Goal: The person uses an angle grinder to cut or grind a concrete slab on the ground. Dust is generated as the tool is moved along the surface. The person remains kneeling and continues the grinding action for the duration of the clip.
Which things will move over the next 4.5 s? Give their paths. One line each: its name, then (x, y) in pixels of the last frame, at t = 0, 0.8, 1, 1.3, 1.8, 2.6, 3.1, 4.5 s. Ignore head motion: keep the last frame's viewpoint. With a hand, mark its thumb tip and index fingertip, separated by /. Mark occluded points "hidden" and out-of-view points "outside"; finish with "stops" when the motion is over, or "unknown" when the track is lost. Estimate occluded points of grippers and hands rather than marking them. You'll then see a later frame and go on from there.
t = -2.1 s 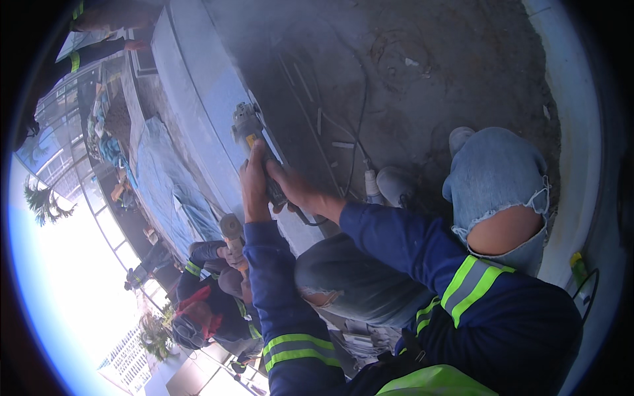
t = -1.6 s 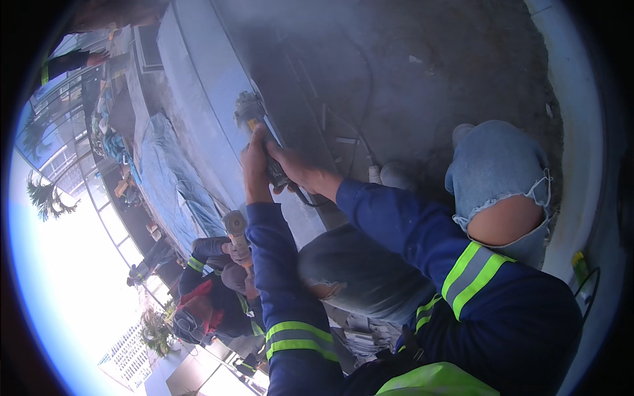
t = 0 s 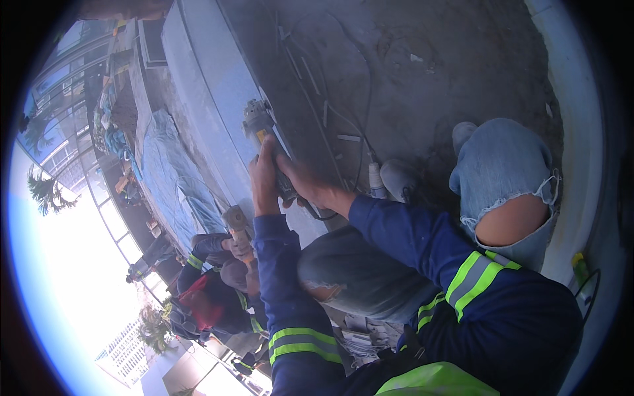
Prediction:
right hand: (280, 152)/(273, 175) (279, 151)/(272, 177) (282, 156)/(275, 182) (279, 152)/(273, 179) (277, 149)/(273, 179) (280, 154)/(274, 181) (279, 153)/(274, 183) (280, 164)/(286, 146)

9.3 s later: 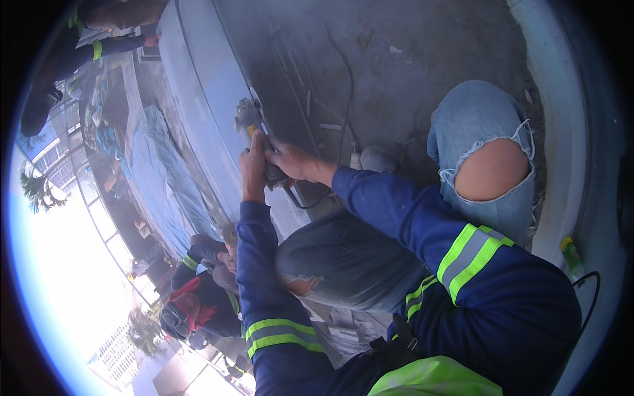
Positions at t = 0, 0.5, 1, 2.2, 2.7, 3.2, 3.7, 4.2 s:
grey angle grinder with yellow label: (258, 139) (260, 142) (261, 143) (261, 146) (262, 147) (261, 146) (264, 151) (264, 152)
left hand: (257, 131)/(263, 144) (259, 137)/(265, 150) (260, 137)/(264, 150) (262, 140)/(263, 154) (262, 142)/(265, 154) (262, 140)/(264, 154) (265, 146)/(266, 159) (264, 146)/(266, 159)
right hand: (264, 153)/(263, 138) (268, 158)/(269, 140) (268, 159)/(269, 140) (269, 163)/(269, 145) (271, 164)/(272, 145) (269, 162)/(269, 148) (272, 168)/(270, 152) (272, 170)/(271, 153)

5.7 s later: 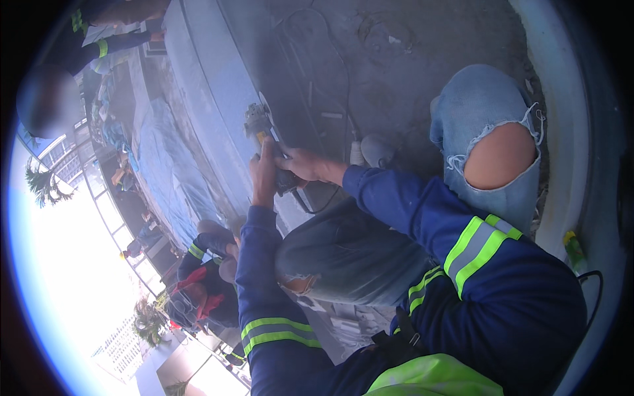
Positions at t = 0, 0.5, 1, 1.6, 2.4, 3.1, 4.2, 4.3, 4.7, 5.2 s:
right hand: (274, 159)/(274, 145) (272, 155)/(272, 142) (275, 161)/(274, 148) (274, 162)/(274, 150) (274, 162)/(273, 151) (275, 163)/(274, 151) (273, 162)/(273, 153) (273, 163)/(273, 153) (276, 168)/(276, 156) (275, 167)/(275, 159)

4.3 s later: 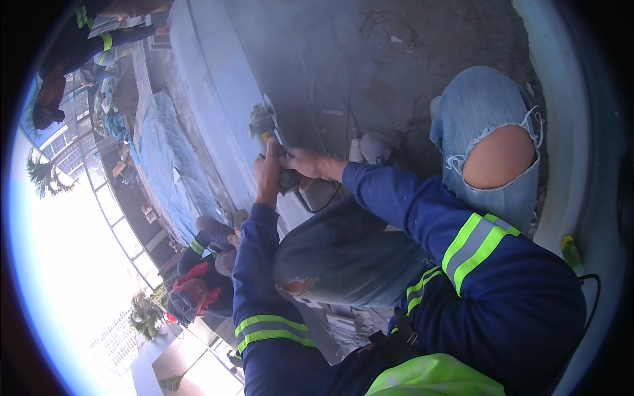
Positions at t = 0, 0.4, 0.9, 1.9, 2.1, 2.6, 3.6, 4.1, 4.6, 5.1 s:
grey angle grinder with yellow label: (270, 144) (271, 147) (271, 147) (288, 107) (312, 61) (348, 82) (471, 156) (452, 183) (435, 188) (379, 203)
small white plastic bucket with green label: hidden hidden hidden hidden hidden (379, 244) (450, 220) (458, 260) (449, 278) (422, 304)
left hand: (272, 138)/(274, 151) (272, 142)/(277, 156) (272, 143)/(277, 157) (286, 106)/(293, 116) (312, 53)/(320, 65) (348, 76)/(364, 92) (434, 225)/(432, 202) (451, 270)/(450, 249) (459, 279)/(460, 259) (388, 213)/(400, 202)
right hand: (275, 159)/(275, 149) (278, 164)/(278, 153) (277, 164)/(277, 155) (292, 126)/(286, 133) (320, 91)/(312, 71) (344, 138)/(363, 99) (471, 201)/(477, 172) (452, 230)/(460, 197) (441, 238)/(450, 206) (383, 246)/(393, 211)

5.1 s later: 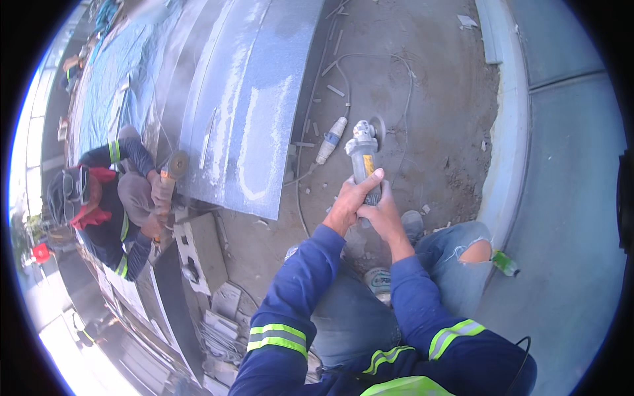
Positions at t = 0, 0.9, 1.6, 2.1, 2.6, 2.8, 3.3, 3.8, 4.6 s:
grey angle grinder with yellow label: (367, 165) (323, 112) (296, 66) (290, 63) (291, 64) (292, 65) (294, 70) (292, 65) (293, 70)
left hand: (380, 170)/(377, 178) (325, 106)/(324, 116) (293, 62)/(294, 72) (292, 61)/(293, 71) (291, 61)/(291, 70) (291, 60)/(291, 71) (293, 65)/(291, 80) (293, 61)/(292, 74) (294, 66)/(292, 81)
right hand: (357, 206)/(371, 181) (330, 138)/(331, 119) (296, 81)/(304, 77) (282, 80)/(295, 76) (290, 78)/(296, 75) (295, 76)/(298, 73) (302, 84)/(297, 81) (298, 77)/(294, 74) (299, 84)/(296, 79)

